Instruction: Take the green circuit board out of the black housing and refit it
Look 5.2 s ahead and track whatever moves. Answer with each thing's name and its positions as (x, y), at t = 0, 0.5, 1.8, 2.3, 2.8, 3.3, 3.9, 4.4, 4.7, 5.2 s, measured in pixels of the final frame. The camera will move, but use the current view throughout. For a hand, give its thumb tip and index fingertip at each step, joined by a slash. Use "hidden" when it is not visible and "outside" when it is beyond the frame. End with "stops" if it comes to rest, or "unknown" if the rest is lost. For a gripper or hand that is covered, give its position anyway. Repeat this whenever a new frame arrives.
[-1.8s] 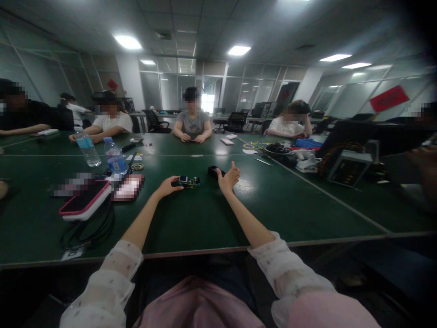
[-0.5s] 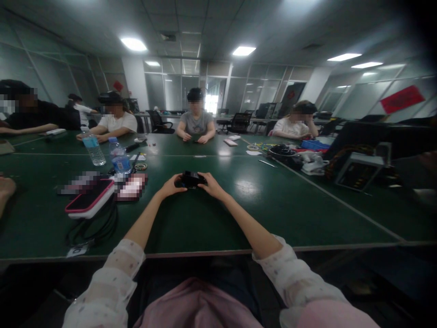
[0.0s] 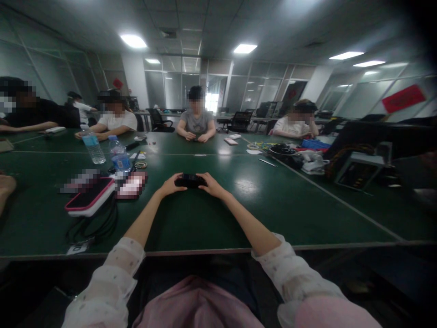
black plastic housing: (190, 180) (191, 181) (197, 174) (217, 165) (221, 173) stops
right hand: (200, 187)/(196, 175) (199, 187)/(197, 175) (201, 180)/(202, 170) (217, 172)/(224, 165) (222, 178)/(230, 171) (221, 178)/(229, 168) (222, 178)/(228, 172) stops

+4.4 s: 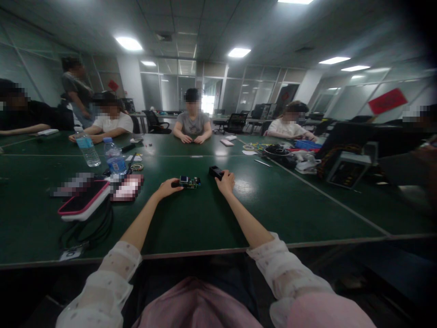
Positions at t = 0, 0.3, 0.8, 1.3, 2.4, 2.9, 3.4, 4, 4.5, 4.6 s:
black plastic housing: (217, 172) (217, 173) (218, 172) (205, 168) (189, 179) (188, 182) (189, 182) (189, 181) (192, 178) (193, 176)
right hand: (218, 178)/(223, 173) (218, 179)/(223, 173) (217, 178)/(222, 173) (209, 175)/(211, 168) (197, 184)/(195, 173) (197, 188)/(194, 176) (196, 188)/(196, 176) (196, 187)/(197, 177) (197, 185)/(199, 175) (198, 183)/(199, 174)

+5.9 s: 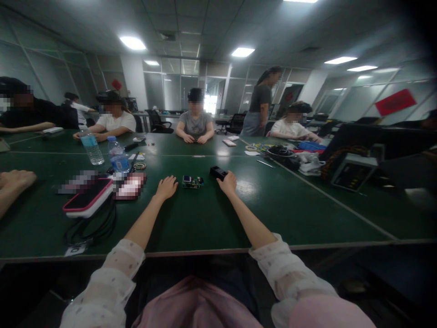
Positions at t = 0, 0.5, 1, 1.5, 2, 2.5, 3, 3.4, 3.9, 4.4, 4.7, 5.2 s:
black plastic housing: (218, 173) (219, 172) (208, 165) (197, 174) (194, 182) (194, 182) (194, 182) (195, 182) (196, 177) (210, 166) (217, 168) (217, 173)
right hand: (219, 179)/(228, 172) (220, 178)/(228, 172) (211, 171)/(217, 164) (201, 180)/(202, 170) (199, 187)/(198, 176) (198, 188)/(199, 177) (198, 188)/(199, 177) (198, 187)/(201, 177) (200, 183)/(202, 175) (211, 172)/(218, 167) (218, 174)/(225, 168) (217, 175)/(228, 169)

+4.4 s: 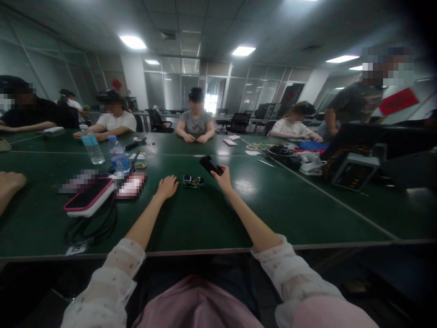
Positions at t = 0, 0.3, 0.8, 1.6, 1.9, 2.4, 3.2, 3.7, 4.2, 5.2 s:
black plastic housing: (211, 166) (218, 168) (218, 172) (217, 173) (217, 172) (218, 173) (205, 168) (195, 176) (193, 181) (193, 181)
right hand: (212, 172)/(219, 166) (219, 174)/(226, 168) (218, 174)/(229, 169) (222, 172)/(227, 170) (221, 172)/(225, 171) (217, 175)/(225, 172) (208, 174)/(213, 165) (201, 182)/(200, 171) (200, 187)/(197, 176) (199, 188)/(198, 176)

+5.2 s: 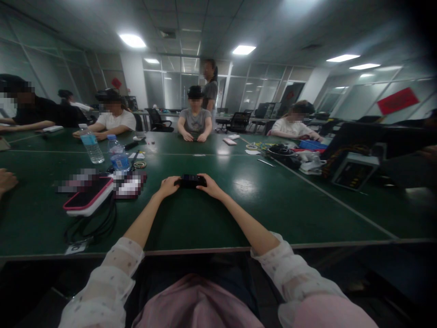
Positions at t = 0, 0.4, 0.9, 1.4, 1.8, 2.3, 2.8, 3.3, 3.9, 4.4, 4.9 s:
black plastic housing: (193, 180) (193, 181) (193, 181) (195, 175) (209, 166) (213, 173) (213, 173) (212, 172) (195, 174) (193, 180) (192, 180)
right hand: (198, 187)/(197, 175) (198, 187)/(197, 175) (198, 187)/(198, 176) (199, 181)/(201, 171) (210, 173)/(215, 165) (215, 178)/(221, 170) (213, 177)/(222, 170) (214, 178)/(220, 171) (199, 180)/(201, 169) (198, 186)/(198, 176) (198, 187)/(198, 176)

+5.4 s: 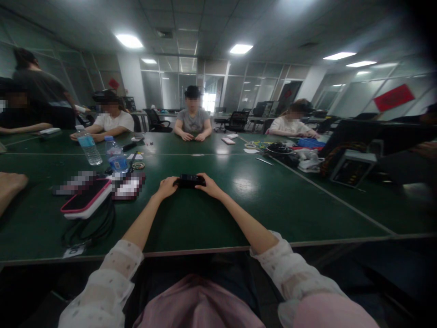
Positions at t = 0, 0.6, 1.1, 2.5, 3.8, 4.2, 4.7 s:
black plastic housing: (191, 180) (191, 181) (192, 180) (210, 172) stops
right hand: (197, 187)/(197, 176) (196, 187)/(197, 175) (196, 185)/(198, 176) (213, 178)/(219, 171) stops

